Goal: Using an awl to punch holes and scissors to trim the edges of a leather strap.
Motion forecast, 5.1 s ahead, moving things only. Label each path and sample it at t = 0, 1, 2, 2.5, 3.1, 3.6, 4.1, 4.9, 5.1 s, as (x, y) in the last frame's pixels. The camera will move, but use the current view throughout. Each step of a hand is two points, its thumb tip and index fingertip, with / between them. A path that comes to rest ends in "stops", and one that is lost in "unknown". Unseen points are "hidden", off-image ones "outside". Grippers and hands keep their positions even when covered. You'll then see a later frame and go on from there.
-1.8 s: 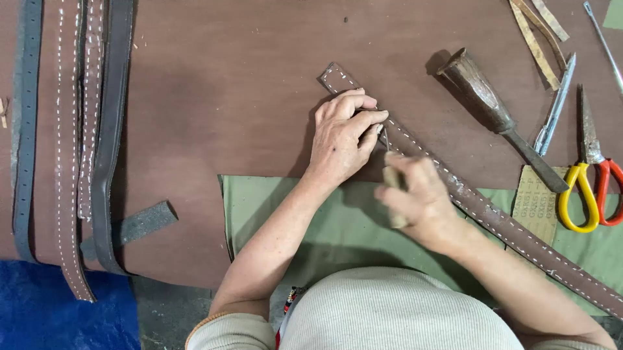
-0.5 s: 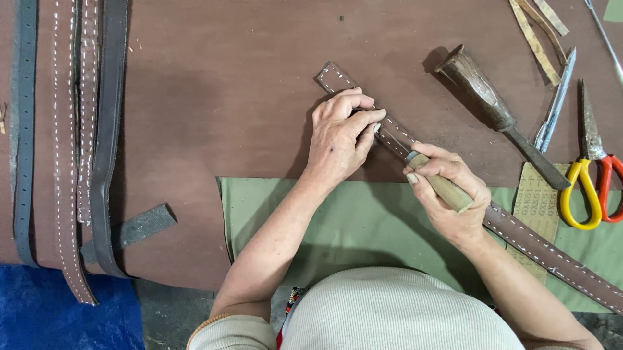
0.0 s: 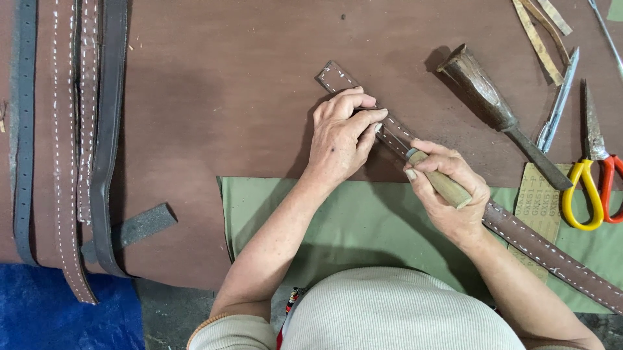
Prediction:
brown leather strap with white stitching: (477, 206) (481, 216) (481, 216) (481, 216) (481, 216) (481, 216) (494, 210) stops
awl with wooden handle: (429, 173) (410, 107) (397, 120) (395, 121) (395, 123) (383, 124) (400, 120) (386, 107) (388, 111)
heavy rusty socket chisel: (497, 113) (497, 113) (615, 75) outside (502, 121) (511, 120) (522, 128) stops
left hand: (377, 125)/(384, 116) (424, 134)/(420, 89) (412, 132)/(409, 105) (406, 136)/(402, 116) (410, 139)/(406, 113) (404, 137)/(399, 106) (420, 134)/(415, 99) (412, 120)/(390, 89) (412, 124)/(406, 82)
right hand: (410, 169)/(420, 166) (394, 124)/(403, 119) (596, 156)/(621, 116) (614, 167)/(590, 133) (499, 167)/(526, 109) (481, 145)/(506, 117) (402, 157)/(417, 134) (401, 157)/(413, 134) (404, 155)/(399, 137)

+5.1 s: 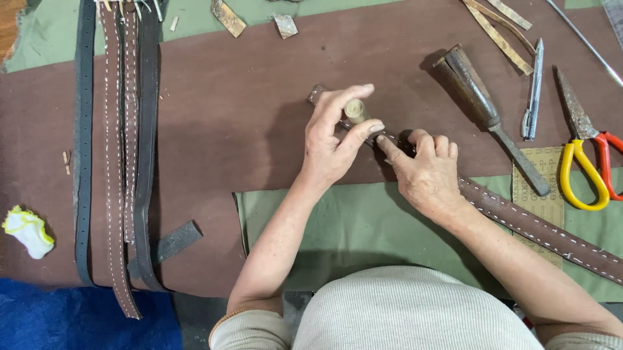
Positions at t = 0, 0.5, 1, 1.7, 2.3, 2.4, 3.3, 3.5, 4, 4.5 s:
brown leather strap with white stitching: (469, 192) (469, 190) (467, 188) (467, 187) (484, 195) (484, 195) (477, 187) (477, 186) (480, 188) (482, 190)
awl with wooden handle: (356, 114) (350, 113) (345, 123) (341, 122) (401, 173) (397, 174) (406, 168) (404, 168) (402, 164) (404, 161)
left hand: (379, 121)/(365, 88) (373, 123)/(347, 100) (360, 133)/(354, 103) (355, 133)/(350, 99) (383, 167)/(388, 155) (356, 151)/(355, 144) (368, 132)/(368, 139) (367, 135)/(366, 137) (371, 130)/(369, 127) (370, 131)/(365, 128)
right hand: (393, 154)/(384, 138) (391, 156)/(385, 139) (391, 156)/(385, 138) (391, 154)/(384, 137) (401, 162)/(386, 139) (400, 179)/(389, 147) (404, 179)/(394, 158) (404, 175)/(396, 154) (404, 180)/(388, 155) (401, 171)/(390, 148)

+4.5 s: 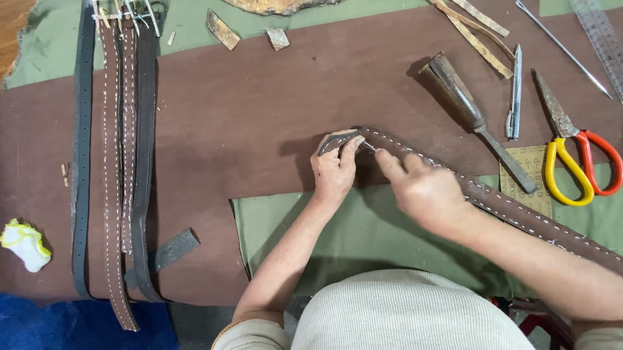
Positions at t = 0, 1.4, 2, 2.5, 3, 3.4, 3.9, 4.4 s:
brown leather strap with white stitching: (467, 189) (462, 187) (464, 186) (458, 187) (459, 190) (466, 195) (478, 212) (486, 213)
awl with wooden handle: (395, 165) (394, 172) (390, 175) (392, 167) (388, 168) (385, 171) (385, 165) (392, 140)
left hand: (361, 137)/(357, 134) (357, 145)/(354, 146) (355, 146)/(351, 146) (358, 138)/(352, 134) (355, 139)/(351, 135) (351, 138)/(347, 137) (338, 134)/(336, 138) (350, 112)/(342, 111)
right hand: (393, 175)/(381, 153) (392, 173)/(391, 168) (390, 169)/(380, 174) (393, 176)/(386, 156) (382, 171)/(381, 163) (382, 162)/(382, 165) (389, 154)/(377, 153) (386, 145)/(386, 134)

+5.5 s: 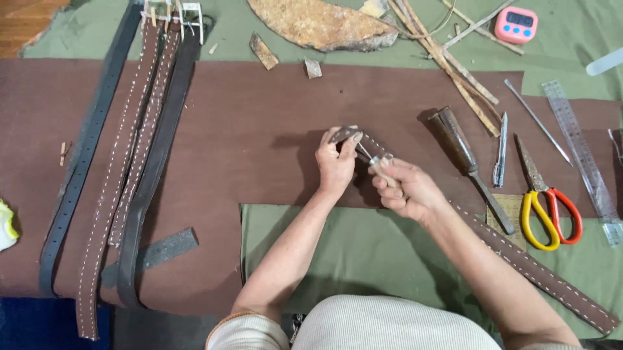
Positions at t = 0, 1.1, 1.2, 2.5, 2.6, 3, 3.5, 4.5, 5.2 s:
brown leather strap with white stitching: (459, 220) (453, 214) (455, 215) (449, 203) (450, 204) (451, 208) (452, 209) (446, 205) (447, 206)
left hand: (359, 130)/(353, 130) (340, 127)/(351, 145) (338, 126)/(351, 146) (355, 133)/(354, 146) stops
right hand: (381, 160)/(381, 166) (384, 167)/(379, 163) (386, 168)/(381, 168) (390, 159)/(374, 173) (388, 162)/(376, 172) (380, 175)/(388, 167) (377, 183)/(392, 169) (376, 190)/(391, 177) (374, 187)/(389, 167)

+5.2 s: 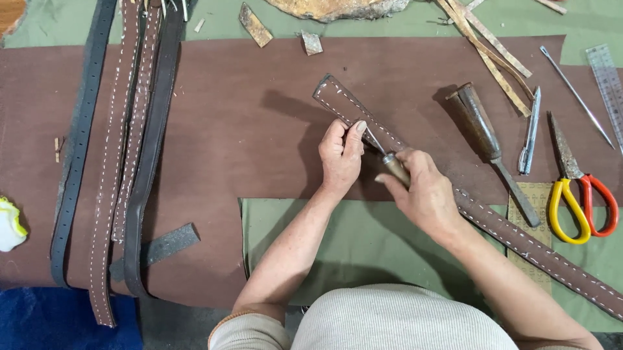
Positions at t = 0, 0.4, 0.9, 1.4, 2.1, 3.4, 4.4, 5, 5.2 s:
brown leather strap with white stitching: (463, 203) (468, 204) (464, 202) (472, 208) (461, 201) (472, 213) (460, 204) stops
awl with wooden handle: (393, 164) (398, 169) (393, 176) (399, 173) (395, 172) (407, 171) (405, 172) (411, 170) (410, 168)
right hand: (381, 180)/(398, 157) (403, 157)/(390, 169) (397, 163)/(388, 170) (399, 165)/(392, 172) (399, 171)/(389, 180) (398, 181)/(406, 161) (416, 167)/(401, 166) (417, 160)/(400, 174) (409, 169)/(408, 170)

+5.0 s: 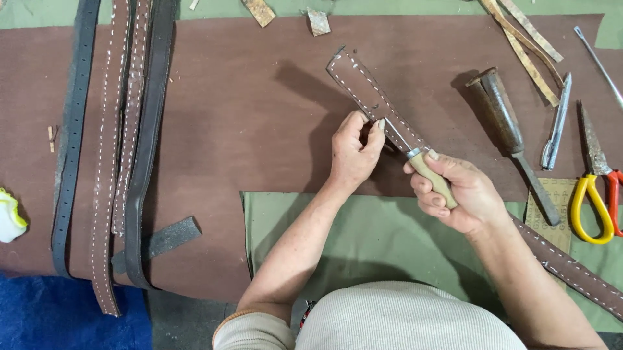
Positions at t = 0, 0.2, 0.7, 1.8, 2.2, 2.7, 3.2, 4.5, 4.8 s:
brown leather strap with white stitching: (477, 200) (479, 200) (484, 205) (467, 194) (467, 195) (460, 194) (457, 193) (460, 197) (461, 199)
awl with wooden handle: (422, 165) (421, 162) (425, 163) (428, 149) (429, 149) (440, 148) (433, 146) (431, 144) (427, 143)
left hand: (376, 122)/(375, 126) (379, 121)/(375, 128) (379, 120)/(373, 130) (371, 116)/(373, 130) (371, 117)/(373, 132) (372, 118)/(358, 140) stops
right hand: (430, 154)/(411, 169) (420, 163)/(419, 164) (428, 159)/(419, 172) (417, 158)/(425, 143) (420, 156)/(426, 142) (434, 161)/(441, 144) (430, 157)/(434, 143) (429, 154)/(434, 136) (426, 150)/(431, 141)

